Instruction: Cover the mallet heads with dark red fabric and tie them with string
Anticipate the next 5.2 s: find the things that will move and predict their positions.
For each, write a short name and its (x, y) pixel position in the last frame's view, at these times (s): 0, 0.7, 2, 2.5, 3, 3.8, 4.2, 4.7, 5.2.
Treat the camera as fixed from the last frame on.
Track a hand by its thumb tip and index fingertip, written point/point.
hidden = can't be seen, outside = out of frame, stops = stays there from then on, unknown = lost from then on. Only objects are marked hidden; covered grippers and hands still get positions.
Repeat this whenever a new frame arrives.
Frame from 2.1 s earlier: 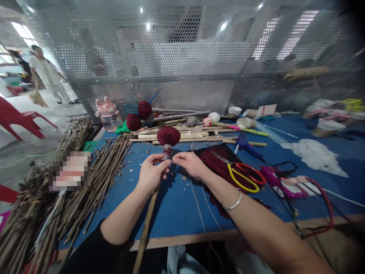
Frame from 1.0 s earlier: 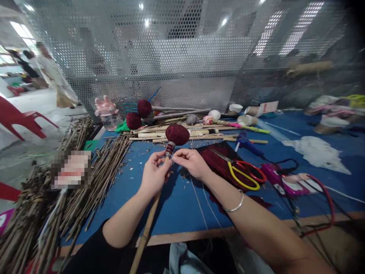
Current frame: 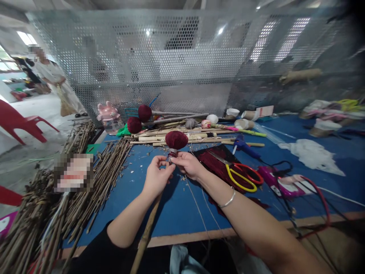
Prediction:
left hand: (176, 164)/(167, 159) (172, 159)/(166, 158) (174, 161)/(169, 160) (172, 160)/(166, 159) (171, 159)/(173, 165) (174, 161)/(168, 160) (175, 162)/(169, 159) (174, 160)/(173, 162) (173, 161)/(169, 161)

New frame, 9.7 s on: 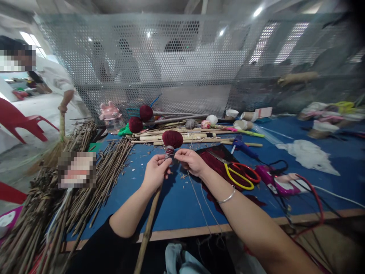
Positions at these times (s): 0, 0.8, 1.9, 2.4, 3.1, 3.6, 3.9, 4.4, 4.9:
bamboo mallet with dark red fabric head: (161, 180) (161, 180) (159, 180) (163, 179) (152, 183) (150, 183) (154, 179) (157, 169) (156, 171)
thin grey string: (194, 190) (191, 189) (194, 189) (192, 190) (201, 200) (209, 197) (199, 167) (202, 156) (208, 149)
left hand: (172, 158)/(167, 158) (172, 157)/(166, 157) (171, 159)/(165, 158) (171, 157)/(173, 163) (161, 152)/(160, 159) (159, 152)/(159, 157) (161, 153)/(161, 159) stops
right hand: (175, 155)/(177, 158) (173, 156)/(175, 159) (175, 157)/(176, 160) (174, 155)/(173, 157) (174, 175)/(176, 180) (216, 181)/(229, 199) (193, 133)/(194, 136) (190, 113)/(189, 115) (198, 71)/(196, 76)

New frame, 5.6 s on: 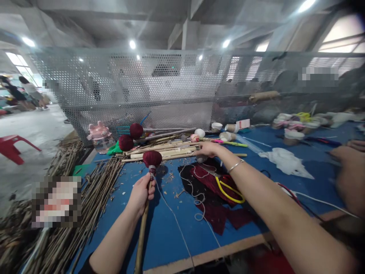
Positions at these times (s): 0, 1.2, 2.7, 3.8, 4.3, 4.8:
bamboo mallet with dark red fabric head: (147, 199) (148, 207) (154, 202) stops
thin grey string: hidden (174, 216) (184, 210) (181, 214) (182, 211) (184, 206)
left hand: (152, 172)/(153, 180) (157, 175)/(157, 180) (164, 180)/(158, 175) (164, 178)/(164, 178) (167, 180)/(162, 178) (166, 178)/(161, 179)

